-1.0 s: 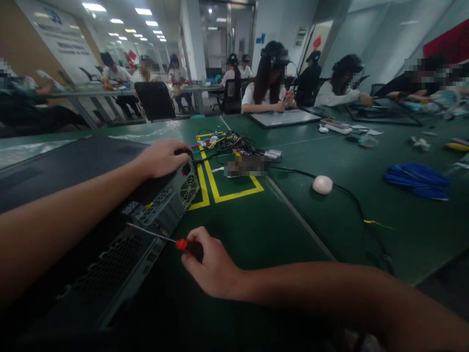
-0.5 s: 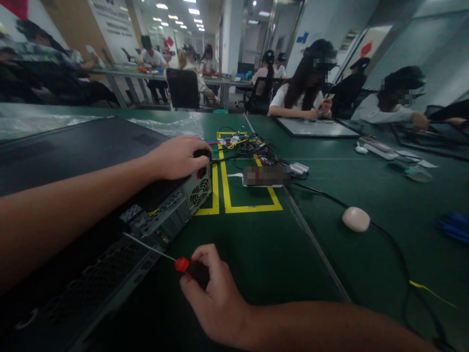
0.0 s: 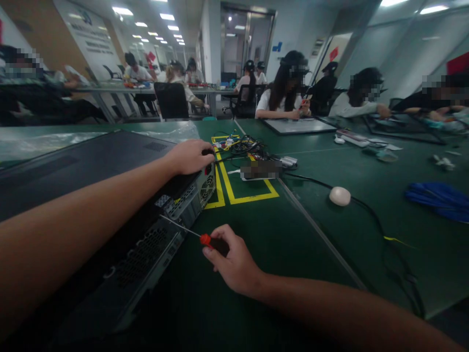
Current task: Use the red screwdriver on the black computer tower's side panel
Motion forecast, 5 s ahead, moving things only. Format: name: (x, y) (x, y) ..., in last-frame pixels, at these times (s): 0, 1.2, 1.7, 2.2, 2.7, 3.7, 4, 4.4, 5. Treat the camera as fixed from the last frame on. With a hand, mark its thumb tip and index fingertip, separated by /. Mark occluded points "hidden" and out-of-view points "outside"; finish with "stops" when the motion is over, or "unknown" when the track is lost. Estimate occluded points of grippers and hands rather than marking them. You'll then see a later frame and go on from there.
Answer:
right hand: (200, 251)/(209, 245) (203, 241)/(204, 248) (205, 248)/(213, 244) (204, 248)/(213, 245) (204, 248)/(211, 245) (206, 242)/(206, 253) (200, 254)/(209, 243) (204, 247)/(211, 243) (203, 248)/(211, 243)

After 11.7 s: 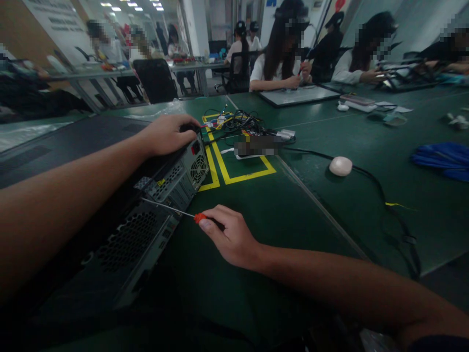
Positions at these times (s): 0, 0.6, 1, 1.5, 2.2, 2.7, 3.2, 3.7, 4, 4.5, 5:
right hand: (194, 222)/(195, 228) (194, 230)/(204, 223) (193, 228)/(204, 222) (192, 228)/(203, 223) (192, 231)/(204, 223) (191, 230)/(203, 223) (191, 230)/(204, 223) (190, 231)/(203, 224) (191, 227)/(200, 228) (187, 236)/(201, 221) (189, 231)/(202, 223)

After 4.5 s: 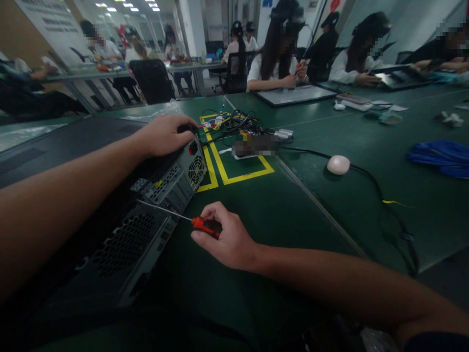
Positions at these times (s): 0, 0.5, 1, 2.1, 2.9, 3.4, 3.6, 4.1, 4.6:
right hand: (186, 238)/(200, 222) (188, 232)/(201, 223) (188, 234)/(201, 224) (184, 237)/(194, 224) (185, 236)/(200, 224) (184, 237)/(200, 225) (186, 236)/(200, 225) (188, 229)/(195, 229) (179, 244)/(197, 224)

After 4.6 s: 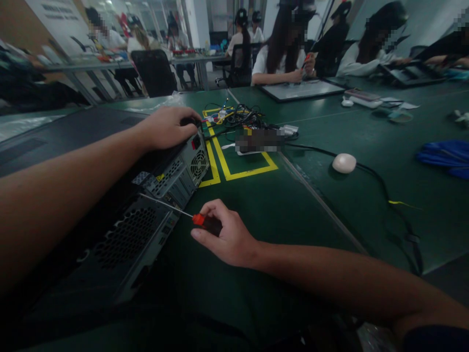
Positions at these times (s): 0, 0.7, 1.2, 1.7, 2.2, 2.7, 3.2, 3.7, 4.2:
right hand: (182, 238)/(199, 219) (183, 233)/(201, 221) (182, 233)/(200, 221) (191, 222)/(195, 227) (189, 231)/(201, 221) (184, 232)/(200, 221) (182, 233)/(199, 222) (182, 231)/(197, 223) (189, 229)/(193, 217)

